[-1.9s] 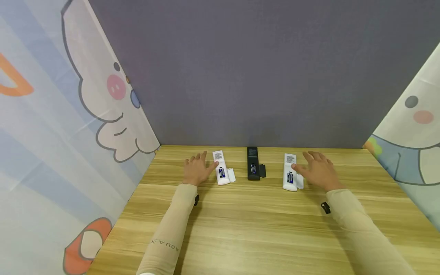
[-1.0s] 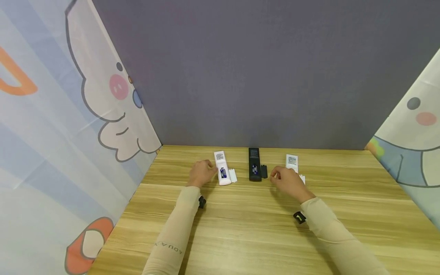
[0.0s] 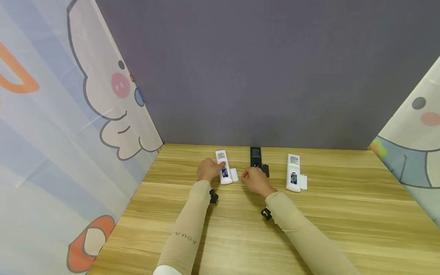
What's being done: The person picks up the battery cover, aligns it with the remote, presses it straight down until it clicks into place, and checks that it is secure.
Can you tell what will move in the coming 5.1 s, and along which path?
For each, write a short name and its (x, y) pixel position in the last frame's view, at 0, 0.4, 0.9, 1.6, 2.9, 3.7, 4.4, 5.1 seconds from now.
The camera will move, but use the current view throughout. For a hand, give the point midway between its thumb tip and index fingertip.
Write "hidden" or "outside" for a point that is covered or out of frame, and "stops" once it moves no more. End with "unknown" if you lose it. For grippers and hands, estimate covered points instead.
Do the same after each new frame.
white battery cover: (234, 175) (234, 175) (234, 175) (234, 174) (236, 171) (231, 169) stops
left hand: (220, 169) (221, 166) (221, 166) (221, 166) (219, 165) (220, 164) stops
right hand: (242, 182) (238, 178) (236, 178) (234, 177) (236, 170) (232, 168) stops

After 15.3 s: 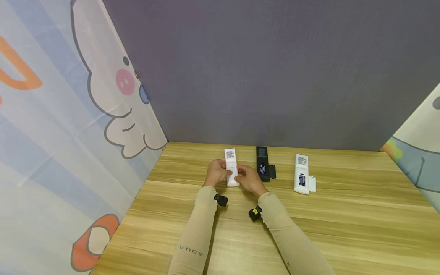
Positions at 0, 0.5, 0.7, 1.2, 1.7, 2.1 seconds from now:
left hand: (229, 170) (229, 171) (229, 171) (230, 173) (228, 170) (233, 161)
right hand: (235, 174) (235, 174) (235, 174) (235, 174) (235, 176) (244, 167)

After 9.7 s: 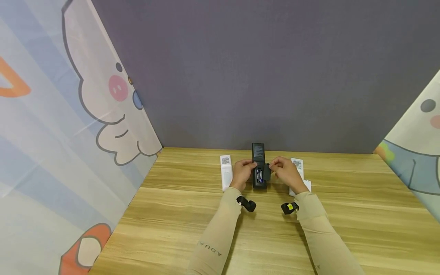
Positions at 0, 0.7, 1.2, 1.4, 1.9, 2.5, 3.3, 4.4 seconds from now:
right hand: (272, 167) (269, 168) (266, 170) (265, 170) (264, 171) (264, 172) (265, 171) (267, 170)

